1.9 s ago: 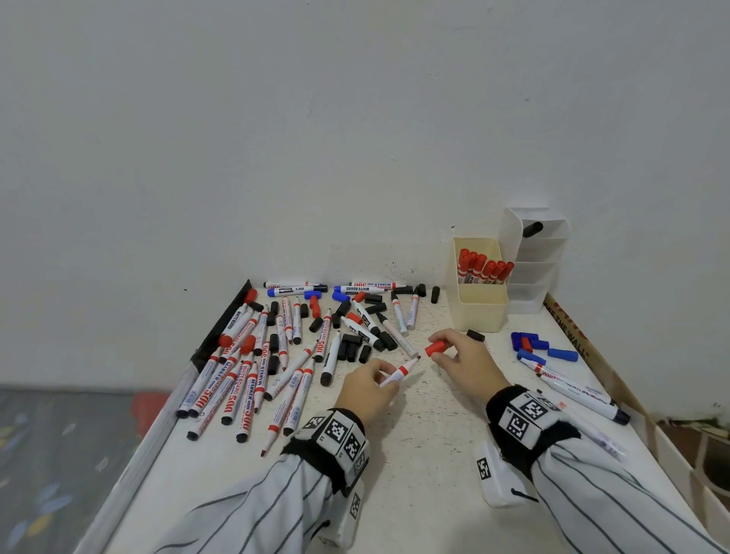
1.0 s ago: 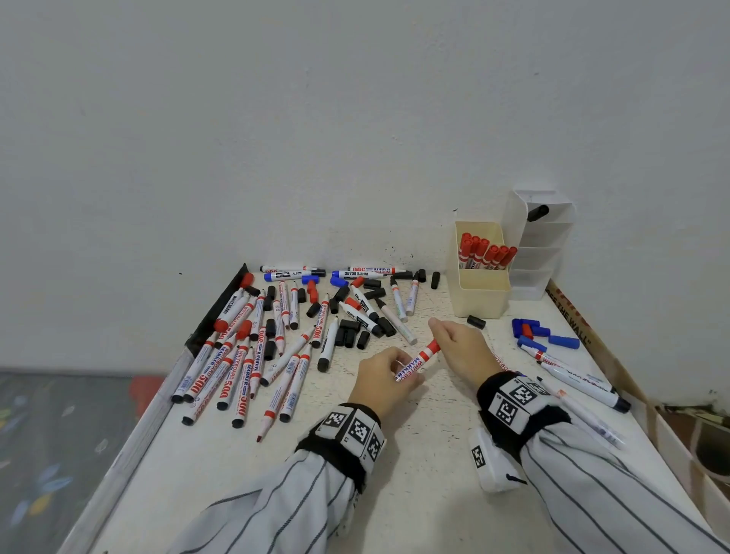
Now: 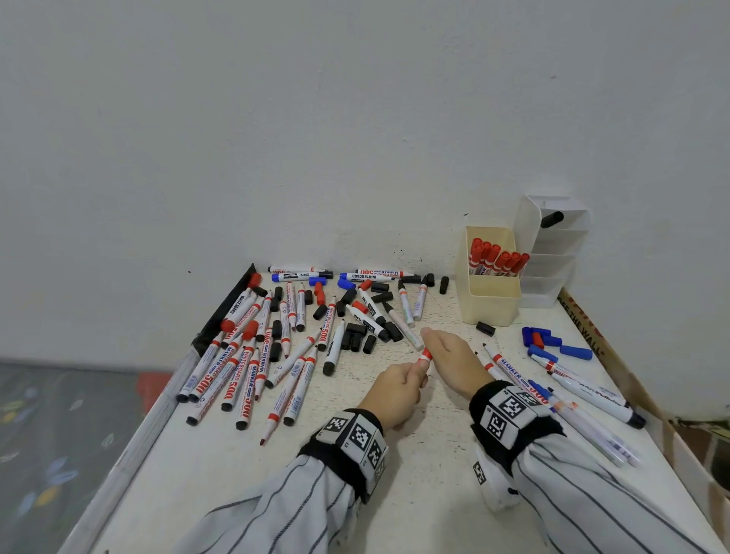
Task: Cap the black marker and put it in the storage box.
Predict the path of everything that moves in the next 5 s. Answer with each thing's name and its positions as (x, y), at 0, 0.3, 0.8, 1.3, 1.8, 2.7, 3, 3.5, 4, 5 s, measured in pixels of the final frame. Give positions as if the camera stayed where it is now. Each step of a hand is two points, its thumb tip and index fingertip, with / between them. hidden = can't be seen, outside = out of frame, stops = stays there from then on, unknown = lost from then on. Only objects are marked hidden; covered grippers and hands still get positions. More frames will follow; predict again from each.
red whiteboard marker: (422, 363) (423, 357) (449, 304) (513, 231) (500, 255) hidden hidden hidden hidden hidden
red marker cap: (428, 352) (444, 325) (472, 277) (533, 213) (505, 247) hidden hidden hidden hidden hidden
black-labelled white marker: (334, 348) (334, 348) (334, 348) (334, 348) (339, 328) (307, 318) (300, 318) (318, 326) (368, 342) (380, 349)
black marker cap: hidden hidden hidden hidden hidden hidden hidden (361, 300) (398, 308) (404, 329)
left hand: (424, 355)/(421, 386) (427, 352)/(429, 381) (382, 332)/(386, 322) (342, 348)/(328, 336) (343, 342)/(329, 340) (317, 327)/(305, 328) (315, 328)/(300, 329) (325, 345)/(314, 335) (367, 351)/(363, 340) (383, 348)/(381, 341)
right hand: (423, 326)/(427, 354) (419, 325)/(433, 353) (476, 256)/(469, 268) (528, 211)/(529, 204) (503, 246)/(502, 243) (373, 327)/(341, 314) (355, 327)/(341, 319) (358, 303)/(353, 288) (403, 304)/(396, 293) (414, 321)/(403, 314)

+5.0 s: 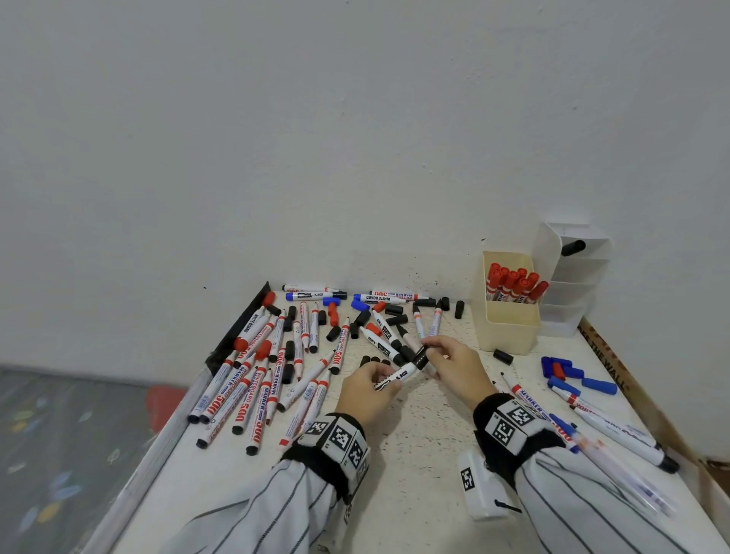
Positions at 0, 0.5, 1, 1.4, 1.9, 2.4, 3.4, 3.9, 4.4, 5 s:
black-labelled white marker: (396, 376) (399, 372) (410, 373) (406, 376) (410, 377) (407, 378) (397, 373) (401, 329) (616, 203) (602, 240)
black marker cap: (420, 355) (418, 354) (424, 359) (420, 364) (419, 366) (419, 366) (420, 329) (420, 310) (659, 190) (624, 234)
left hand: (399, 375)/(396, 367) (403, 373)/(404, 370) (403, 372)/(409, 380) (415, 371)/(415, 390) (415, 369)/(419, 389) (417, 371)/(415, 391) (409, 363)/(406, 386) (355, 354)/(356, 353) (326, 378)/(317, 377) (332, 370)/(313, 368)
right hand: (431, 347)/(419, 339) (430, 345)/(419, 340) (425, 337)/(427, 366) (422, 339)/(424, 372) (422, 343)/(424, 370) (420, 344)/(424, 369) (401, 340)/(402, 363) (421, 291)/(421, 308) (645, 184)/(655, 179) (614, 236)/(624, 222)

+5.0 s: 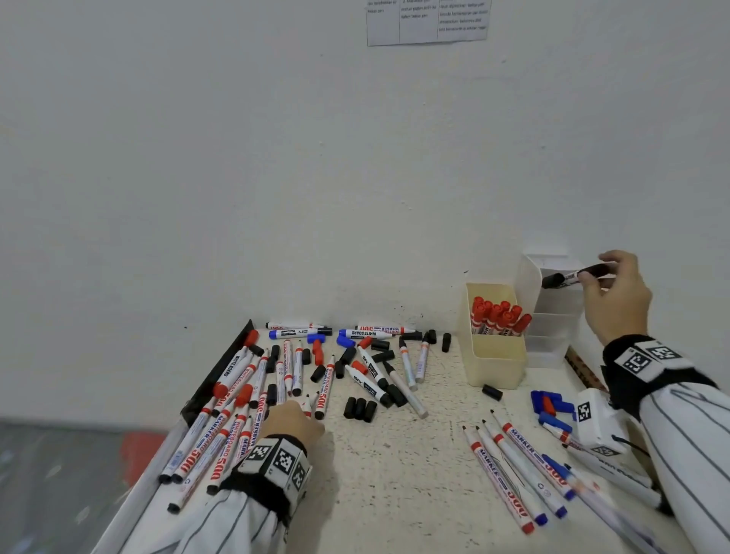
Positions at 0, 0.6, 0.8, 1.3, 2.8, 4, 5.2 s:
black-labelled white marker: (579, 275) (558, 282) (550, 281) (566, 281) stops
black marker cap: (600, 270) (564, 281) (553, 281) (570, 281) stops
red-labelled marker with black end: (308, 407) (313, 444) (313, 434) (299, 435) (315, 414) (390, 401) (530, 330)
black marker cap: hidden hidden hidden hidden (376, 393) (399, 386) (564, 303)
uncapped red-banded marker: hidden hidden hidden (353, 509) (465, 382) stops
left hand: (315, 417)/(296, 414) (323, 410)/(300, 419) (321, 404)/(305, 414) (308, 405)/(303, 416) (314, 410)/(314, 407) (394, 394)/(396, 423) (505, 469)/(479, 443)
right hand: (591, 271)/(599, 257) (560, 299)/(562, 273) (548, 290)/(545, 271) (337, 468)/(353, 448) (362, 402)/(367, 384) (394, 361)/(401, 393) (558, 299)/(552, 297)

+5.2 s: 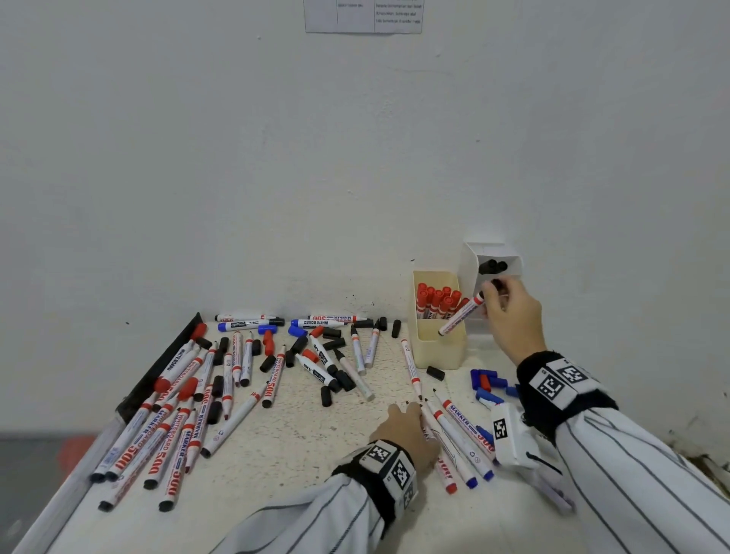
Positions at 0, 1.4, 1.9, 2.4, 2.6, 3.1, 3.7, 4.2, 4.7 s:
red-labelled marker with black end: (464, 312) (429, 286) (420, 288) stops
black marker cap: (494, 287) (421, 282) stops
black marker cap: hidden (377, 398) (363, 390) (331, 407) (331, 404) (366, 410) (371, 418) stops
red whiteboard marker with red end: (440, 461) (440, 461) (440, 461) (422, 442) (391, 420) (388, 415) stops
thick white marker with black end: (529, 444) (529, 444) (529, 444) (529, 444) (529, 444) (529, 444) (529, 444) (529, 444) (515, 434)
left hand: (441, 441)/(420, 420) (379, 399)/(383, 395) (361, 381)/(357, 388) (332, 410)/(331, 393) (337, 407)/(336, 401) (365, 406)/(364, 411) (371, 413)/(371, 423) (370, 417)/(369, 418) (368, 422)/(364, 418)
right hand: (486, 282)/(483, 281) (446, 268)/(441, 271) (413, 412)/(426, 409) (399, 416)/(402, 406) (389, 392)/(386, 386) (497, 428)/(498, 409) (518, 419)/(501, 415) (530, 422)/(513, 416) (511, 432)/(518, 415)

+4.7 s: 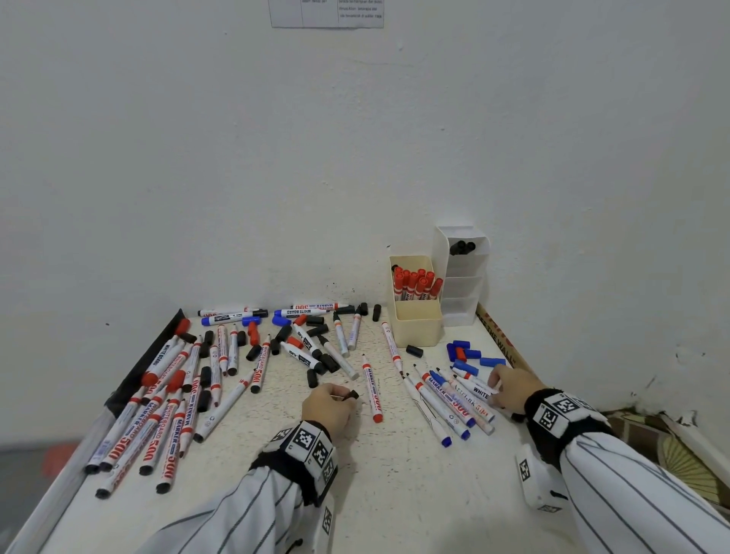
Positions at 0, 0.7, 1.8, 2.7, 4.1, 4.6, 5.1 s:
black marker cap: (350, 395) (350, 392) (372, 386) hidden (435, 229) (412, 252) (407, 259)
red whiteboard marker with red end: (372, 390) (372, 390) (372, 390) (372, 390) (383, 377) (350, 344) (291, 332)
white marker with red band: hidden (489, 371) (419, 381) (376, 385) (419, 241) (411, 261) (406, 265)
left hand: (353, 397)/(349, 394) (351, 391)/(352, 384) (378, 393)/(378, 374) (353, 360)/(345, 362) (398, 396)/(390, 380) (362, 355)/(357, 352) (296, 337)/(295, 334)
right hand: (484, 396)/(490, 381) (493, 371)/(489, 381) (420, 379)/(412, 370) (374, 382)/(375, 394) (428, 227)/(431, 222) (413, 253)/(409, 247) (403, 255)/(405, 264)

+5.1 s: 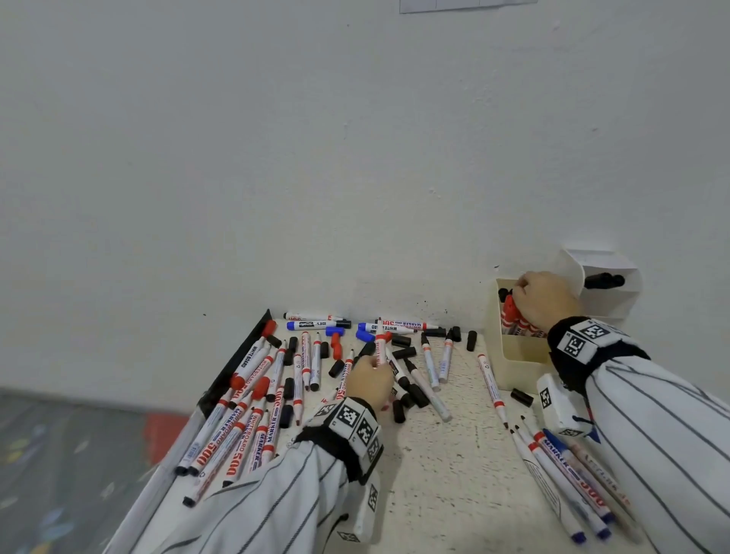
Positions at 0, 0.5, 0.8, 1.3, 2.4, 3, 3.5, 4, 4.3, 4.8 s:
red whiteboard marker with red end: (381, 356) (320, 363) (314, 371) (347, 374) (404, 405) (425, 410) (423, 398) (537, 265) (528, 281) (517, 304)
red marker cap: (379, 364) (379, 364) (376, 360) (387, 337) (426, 386) (433, 394) (430, 381) (558, 242) (541, 263) (520, 294)
left hand: (386, 364)/(383, 358) (321, 367)/(326, 378) (316, 375)/(321, 384) (345, 387)/(346, 383) (389, 409)/(398, 397) (430, 401)/(419, 435) (432, 391)/(427, 423) (355, 381)/(346, 369) (343, 380)/(339, 366) (350, 374)/(340, 369)
right hand: (520, 282)/(519, 292) (395, 346)/(381, 344) (373, 363)/(369, 353) (386, 342)/(381, 331) (430, 383)/(418, 381) (428, 361)/(440, 399) (423, 358)/(429, 382) (550, 243)/(551, 235) (537, 265)/(534, 255) (515, 285)/(512, 290)

